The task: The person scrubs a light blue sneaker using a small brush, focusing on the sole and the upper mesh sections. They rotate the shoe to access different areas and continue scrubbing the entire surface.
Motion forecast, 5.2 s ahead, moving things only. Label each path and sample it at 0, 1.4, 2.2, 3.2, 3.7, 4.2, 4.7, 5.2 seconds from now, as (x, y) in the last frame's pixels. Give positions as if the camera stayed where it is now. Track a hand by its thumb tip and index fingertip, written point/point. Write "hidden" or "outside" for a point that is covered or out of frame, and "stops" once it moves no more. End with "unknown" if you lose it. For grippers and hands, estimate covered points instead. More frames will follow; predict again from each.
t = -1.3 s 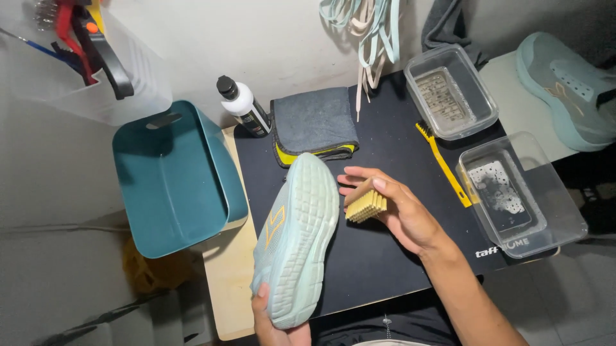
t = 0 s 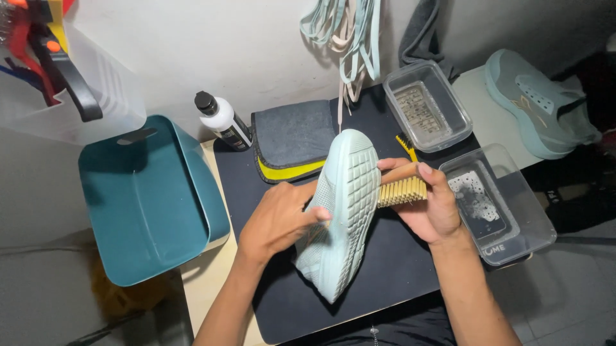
light blue sneaker: (342, 216) (320, 225) (311, 241) (313, 228) (311, 235) (318, 241) (310, 243) (314, 247)
small wooden scrub brush: (401, 186) (312, 310) (332, 194) (321, 235) (350, 146) (370, 140) (333, 165) (329, 161)
left hand: (338, 209)/(316, 209) (316, 174)/(330, 168) (316, 173)/(327, 162) (303, 171)/(320, 166) (305, 179)/(321, 159) (299, 181)/(323, 160) (307, 175)/(330, 175) (317, 179)/(334, 177)
right hand: (427, 164)/(381, 160) (285, 334)/(292, 334) (307, 208)/(312, 200) (294, 265)/(300, 255) (332, 140)/(337, 132) (390, 123)/(366, 118) (312, 187)/(313, 174) (303, 188)/(307, 178)

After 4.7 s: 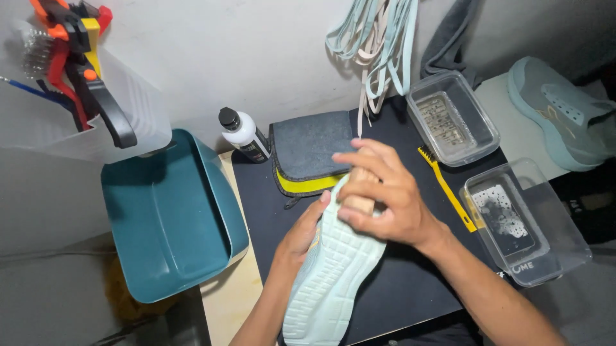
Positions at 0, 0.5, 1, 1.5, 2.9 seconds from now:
light blue sneaker: (333, 264) (337, 267) (338, 267) (328, 270) (345, 273)
small wooden scrub brush: (361, 188) (357, 184) (373, 194) (363, 230) (380, 190)
left hand: (330, 193)/(353, 193) (340, 198)/(356, 194) (342, 200)/(361, 184) (332, 209)/(351, 192) (339, 217)/(365, 206)
right hand: (340, 211)/(340, 197) (330, 211)/(334, 201) (348, 215)/(350, 211) (339, 270)/(346, 262) (359, 191)/(360, 186)

